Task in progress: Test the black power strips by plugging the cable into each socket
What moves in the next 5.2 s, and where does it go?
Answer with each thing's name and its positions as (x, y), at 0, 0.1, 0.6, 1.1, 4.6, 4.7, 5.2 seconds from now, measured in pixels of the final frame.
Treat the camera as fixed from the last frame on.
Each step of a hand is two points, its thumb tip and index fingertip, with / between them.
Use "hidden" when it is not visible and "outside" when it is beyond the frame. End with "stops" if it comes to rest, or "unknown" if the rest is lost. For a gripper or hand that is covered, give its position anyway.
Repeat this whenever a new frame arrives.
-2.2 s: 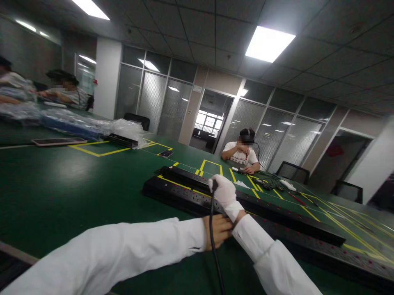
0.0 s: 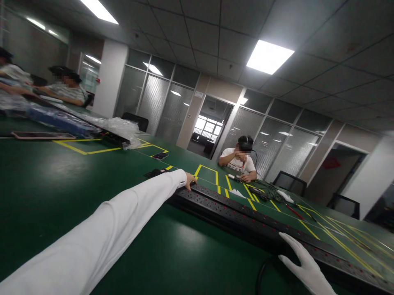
black power strip with sticker: (240, 209) (240, 210) (232, 196) (222, 203) (264, 270) (266, 270) (283, 280)
left hand: (191, 192)/(197, 184) (191, 192)/(197, 184) (196, 184)/(202, 176) (181, 205)/(184, 186) (165, 238)/(175, 209) (175, 245)/(183, 213) (224, 267)/(215, 225)
right hand: (284, 255)/(281, 233) (282, 249)/(281, 229) (241, 203)/(239, 187) (226, 212)/(226, 196) unknown

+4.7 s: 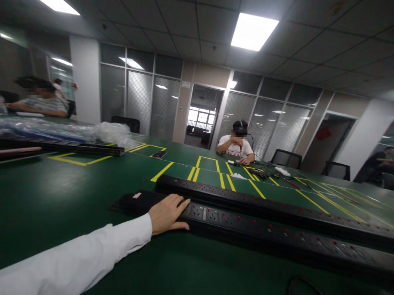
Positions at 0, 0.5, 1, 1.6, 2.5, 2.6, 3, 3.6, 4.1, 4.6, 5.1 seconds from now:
black power strip with sticker: (265, 231) (280, 237) (297, 246) (313, 254) stops
black cable with plug: hidden hidden hidden (232, 265) (224, 266) (225, 266) (225, 271) stops
left hand: (188, 228)/(190, 201) (232, 237)/(220, 206) (210, 242)/(224, 233) (215, 230)/(220, 210) (214, 226)/(218, 209) (217, 227)/(219, 207) (223, 231)/(224, 207) (220, 228)/(224, 208) stops

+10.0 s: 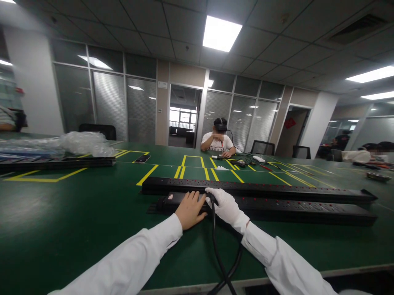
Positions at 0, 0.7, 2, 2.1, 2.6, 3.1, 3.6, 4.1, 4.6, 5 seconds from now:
black cable with plug: (214, 243) (215, 245) (238, 236) (238, 236) (235, 237) (235, 234) (235, 236) (224, 240) stops
right hand: (209, 199)/(206, 190) (209, 198)/(207, 189) (222, 189)/(218, 191) (222, 189)/(217, 191) (221, 190)/(217, 189) (220, 190)/(215, 185) (219, 192)/(215, 189) (218, 198)/(215, 191) (219, 200)/(216, 195) (223, 204)/(220, 192)

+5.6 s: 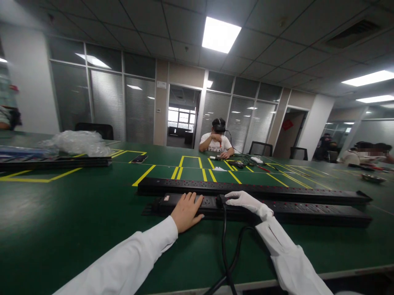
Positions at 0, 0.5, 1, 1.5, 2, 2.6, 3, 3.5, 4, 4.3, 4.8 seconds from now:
black power strip with sticker: (261, 211) (261, 211) (253, 211) (242, 210) stops
black cable with plug: (223, 242) (224, 242) (214, 242) (206, 243) stops
right hand: (229, 200)/(225, 197) (225, 200)/(226, 201) (214, 200)/(213, 201) (209, 201)/(204, 194) (202, 204)/(202, 187) (200, 200)/(200, 193) (199, 194)/(202, 192) (200, 194)/(202, 194) stops

